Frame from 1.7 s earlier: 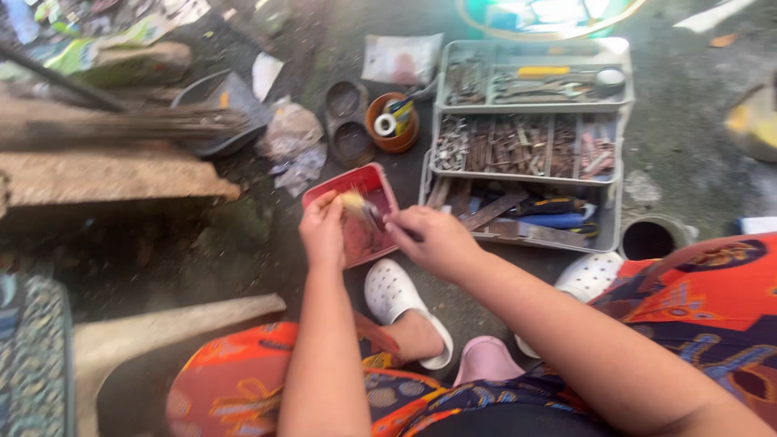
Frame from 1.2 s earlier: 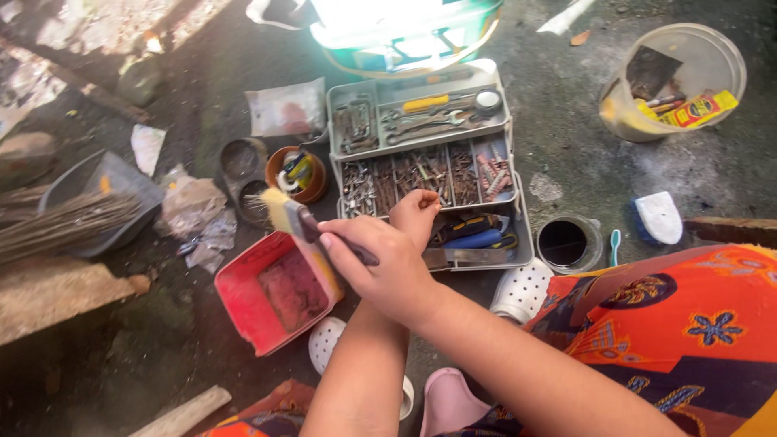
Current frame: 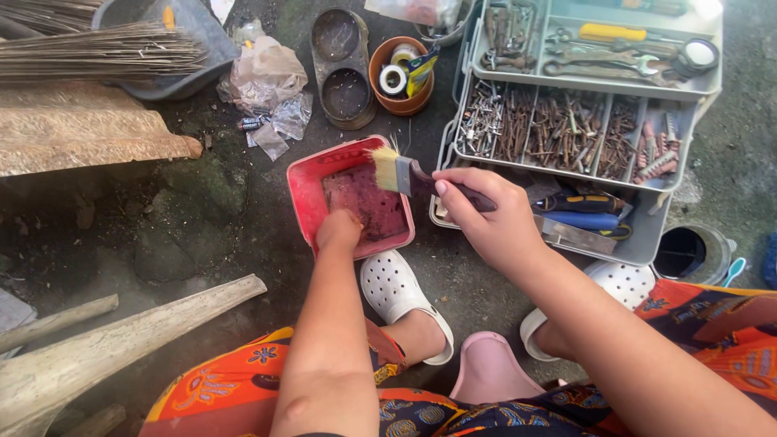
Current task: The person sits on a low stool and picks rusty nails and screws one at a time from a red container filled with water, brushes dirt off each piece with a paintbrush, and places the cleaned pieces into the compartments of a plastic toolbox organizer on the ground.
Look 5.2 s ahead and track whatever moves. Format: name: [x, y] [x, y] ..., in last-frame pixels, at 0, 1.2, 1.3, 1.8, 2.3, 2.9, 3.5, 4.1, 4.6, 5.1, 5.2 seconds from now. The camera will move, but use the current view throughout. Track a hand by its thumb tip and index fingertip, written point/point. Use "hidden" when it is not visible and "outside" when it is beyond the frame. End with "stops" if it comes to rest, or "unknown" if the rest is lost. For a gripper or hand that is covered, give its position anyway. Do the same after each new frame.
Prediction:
paintbrush with dark handle: [419, 180] [412, 193] [408, 197] [390, 228] [401, 231] [422, 232] [414, 230] [416, 238] [414, 236] [427, 216] [418, 227]
rusty nail: hidden hidden [353, 211] [347, 199] [338, 204] [346, 203] [349, 197] stops
left hand: [361, 224]/[356, 223] [362, 221]/[359, 221] [361, 215]/[361, 214] [350, 201]/[346, 199] [342, 210]/[336, 206] [345, 212]/[340, 207] [349, 201]/[342, 175] [350, 198]/[347, 191] [342, 196]/[346, 182] [340, 192]/[352, 184] [344, 192]/[358, 189]
right hand: [442, 189]/[437, 179] [429, 203]/[426, 192] [420, 209]/[420, 196] [411, 249]/[405, 231] [430, 255]/[422, 235] [436, 249]/[431, 230] [439, 238]/[430, 223] [440, 249]/[432, 228] [434, 254]/[429, 234] [453, 217]/[438, 210] [450, 221]/[435, 216]

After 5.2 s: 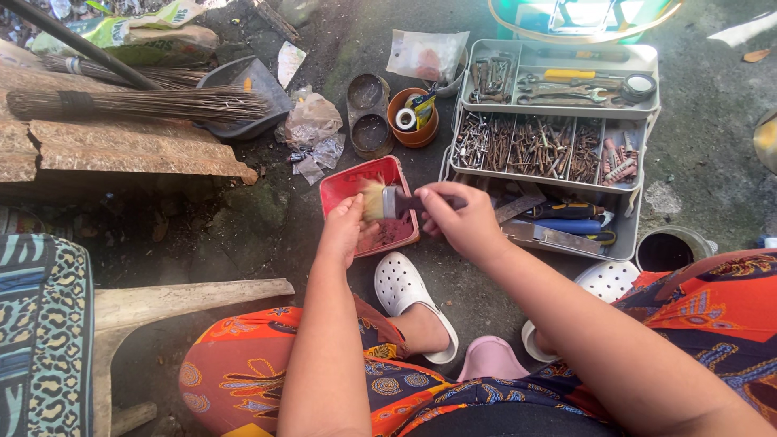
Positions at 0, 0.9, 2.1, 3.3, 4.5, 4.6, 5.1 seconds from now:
paintbrush with dark handle: [406, 202] [417, 186] [428, 172] [442, 145] [413, 189] [402, 193] [388, 213]
rusty nail: [362, 199] [366, 199] [382, 195] hidden hidden hidden hidden
left hand: [359, 195]/[371, 197] [361, 194]/[372, 196] [375, 196]/[384, 189] [366, 179]/[370, 195] [376, 244]/[373, 242] [376, 232]/[375, 228] [368, 221]/[371, 214]
right hand: [428, 195]/[420, 196] [439, 185]/[431, 185] [439, 174]/[436, 171] [464, 153]/[457, 149] [427, 194]/[425, 189] [415, 206]/[414, 196] [412, 241]/[408, 227]

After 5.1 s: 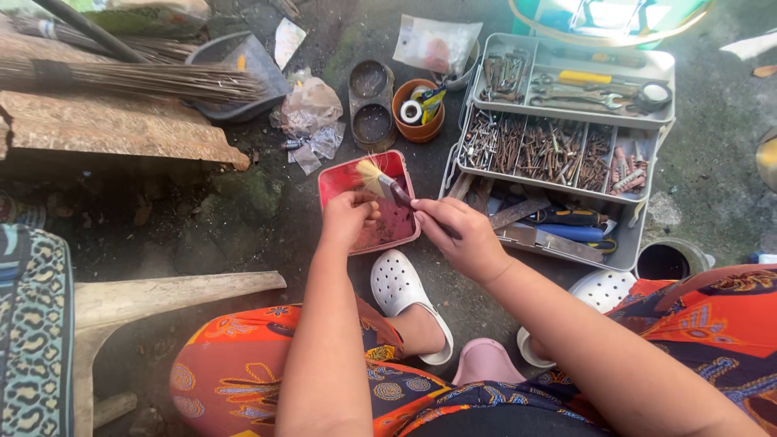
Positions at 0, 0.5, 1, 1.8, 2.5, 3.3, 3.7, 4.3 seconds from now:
paintbrush with dark handle: [399, 194] [403, 213] [434, 201] [439, 182] [425, 173] [501, 107] [507, 103] [433, 165]
rusty nail: [373, 202] [361, 196] [381, 197] [388, 197] [377, 185] [565, 180] hidden hidden
left hand: [371, 203]/[374, 197] [368, 197]/[370, 190] [384, 196]/[391, 189] [389, 197]/[393, 182] [371, 179]/[374, 188] [563, 183]/[558, 177] [528, 147]/[526, 149] [363, 240]/[357, 235]
right hand: [423, 224]/[420, 210] [431, 221]/[425, 209] [456, 202]/[449, 196] [466, 186]/[457, 181] [453, 200]/[446, 190] [519, 118]/[510, 108] [527, 115]/[516, 107] [459, 171]/[454, 168]

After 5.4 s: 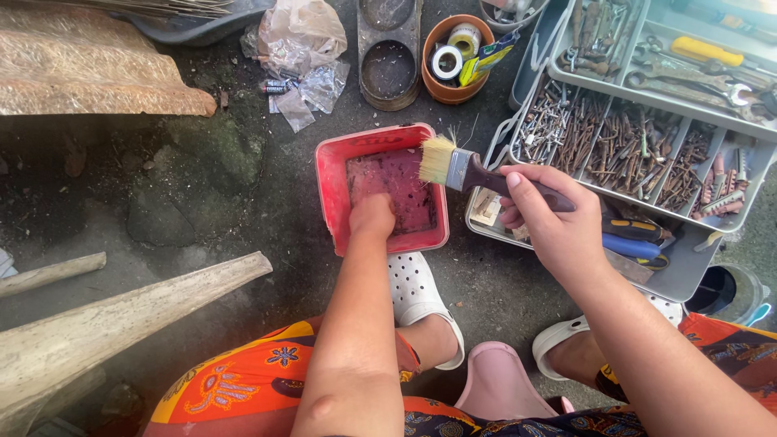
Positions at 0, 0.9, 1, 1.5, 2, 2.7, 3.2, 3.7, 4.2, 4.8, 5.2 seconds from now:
paintbrush with dark handle: [477, 175] [462, 192] [435, 201] [438, 250] [449, 297] [477, 285] [490, 269] [601, 252] [693, 204] [588, 197] [511, 211]
rusty nail: hidden [395, 202] [392, 198] [372, 178] [385, 176] [394, 174] [404, 178] [470, 176] [622, 182] hidden hidden
left hand: [384, 210]/[388, 207] [397, 205]/[394, 200] [395, 194]/[396, 189] [376, 182]/[383, 184] [380, 169]/[391, 173] [395, 173]/[403, 177] [402, 177]/[404, 173] [470, 173]/[469, 168] [620, 182]/[618, 176] [427, 135]/[415, 145] [405, 217]/[401, 212]
right hand: [514, 181]/[503, 173] [484, 208]/[481, 196] [464, 235]/[462, 219] [467, 268]/[461, 250] [472, 315]/[468, 298] [509, 292]/[506, 273] [519, 279]/[510, 258] [630, 272]/[621, 246] [709, 241]/[703, 215] [640, 230]/[620, 209] [559, 229]/[544, 214]

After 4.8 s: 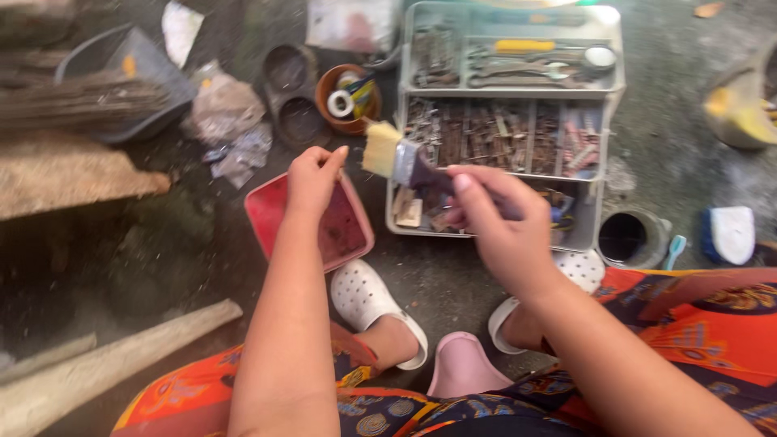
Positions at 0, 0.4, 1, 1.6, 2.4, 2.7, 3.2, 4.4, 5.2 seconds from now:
paintbrush with dark handle: [420, 170] [387, 198] [392, 201] [387, 211] [350, 237] [382, 248] [377, 253] [449, 163] [390, 207]
rusty nail: hidden hidden hidden hidden [325, 211] [325, 213] [324, 205] [497, 128] hidden
left hand: [340, 157]/[335, 168] [355, 234]/[352, 230] [369, 227]/[374, 227] [350, 206]/[334, 188] [318, 207]/[323, 212] [306, 210]/[310, 216] [315, 208]/[319, 198] [500, 133]/[493, 114] [330, 209]/[326, 216]
right hand: [461, 185]/[451, 174] [420, 202]/[413, 194] [421, 205]/[417, 198] [409, 219]/[404, 209] [385, 270]/[376, 251] [399, 267]/[392, 253] [405, 262]/[396, 249] [478, 196]/[472, 175] [420, 230]/[416, 211]

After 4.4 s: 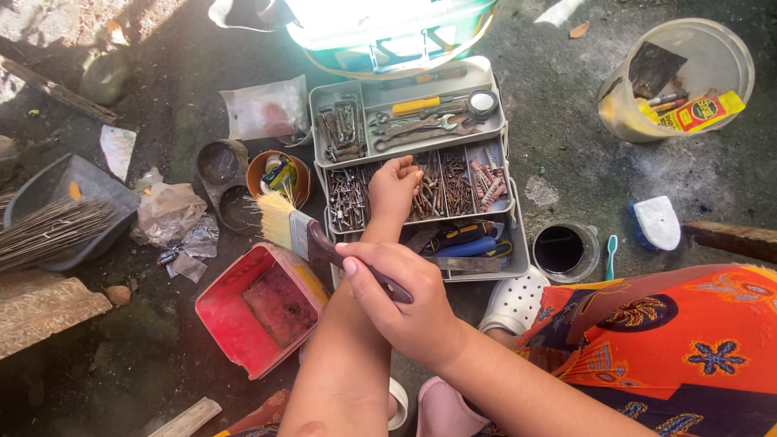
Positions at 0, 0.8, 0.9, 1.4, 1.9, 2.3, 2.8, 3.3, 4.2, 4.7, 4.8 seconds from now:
paintbrush with dark handle: [319, 244] [310, 275] [310, 277] [322, 277] [323, 279] [317, 292] [316, 290] [293, 325] [290, 375] [278, 348] [295, 363]
rusty nail: hidden hidden hidden hidden hidden hidden [305, 281] [273, 295] [258, 293] [265, 298] [268, 295]
left hand: [420, 172]/[412, 156] [285, 272]/[284, 278] [310, 280]/[309, 280] [335, 287]/[330, 270] [321, 278]/[323, 279] [325, 283]/[334, 274] [303, 279]/[301, 272] [274, 294]/[277, 287] [252, 297]/[251, 284] [268, 302]/[266, 282] [269, 301]/[265, 281]
right hand: [354, 268]/[344, 249] [339, 292]/[335, 273] [336, 293]/[333, 275] [344, 289]/[342, 275] [346, 290]/[344, 277] [339, 300]/[336, 287] [337, 298]/[334, 287] [317, 330]/[315, 317] [312, 377]/[309, 361] [314, 360]/[308, 342] [316, 359]/[313, 345]

